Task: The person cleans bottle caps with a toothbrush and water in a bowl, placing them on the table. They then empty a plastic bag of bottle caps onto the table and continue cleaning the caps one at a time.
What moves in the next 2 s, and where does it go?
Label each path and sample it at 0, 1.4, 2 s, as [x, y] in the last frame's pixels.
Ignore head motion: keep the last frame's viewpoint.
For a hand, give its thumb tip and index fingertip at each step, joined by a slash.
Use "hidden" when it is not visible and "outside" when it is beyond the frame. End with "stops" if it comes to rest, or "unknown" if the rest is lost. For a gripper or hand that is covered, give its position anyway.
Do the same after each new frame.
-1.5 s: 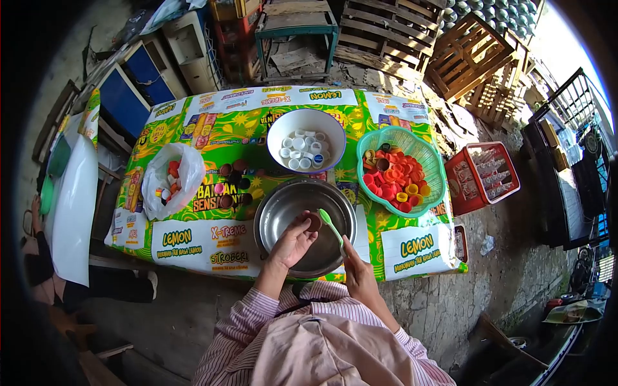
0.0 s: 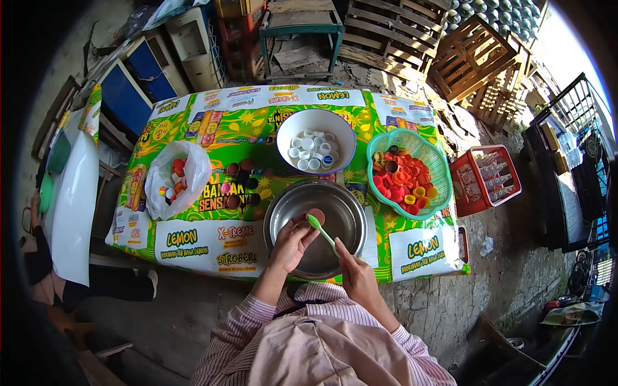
green toothbrush: [323, 233] [411, 154] [404, 217]
left hand: [306, 223]/[308, 214] [249, 216]/[242, 205] [258, 200]/[251, 187]
right hand: [341, 263]/[339, 239] [397, 169]/[403, 185] [386, 238]/[393, 228]

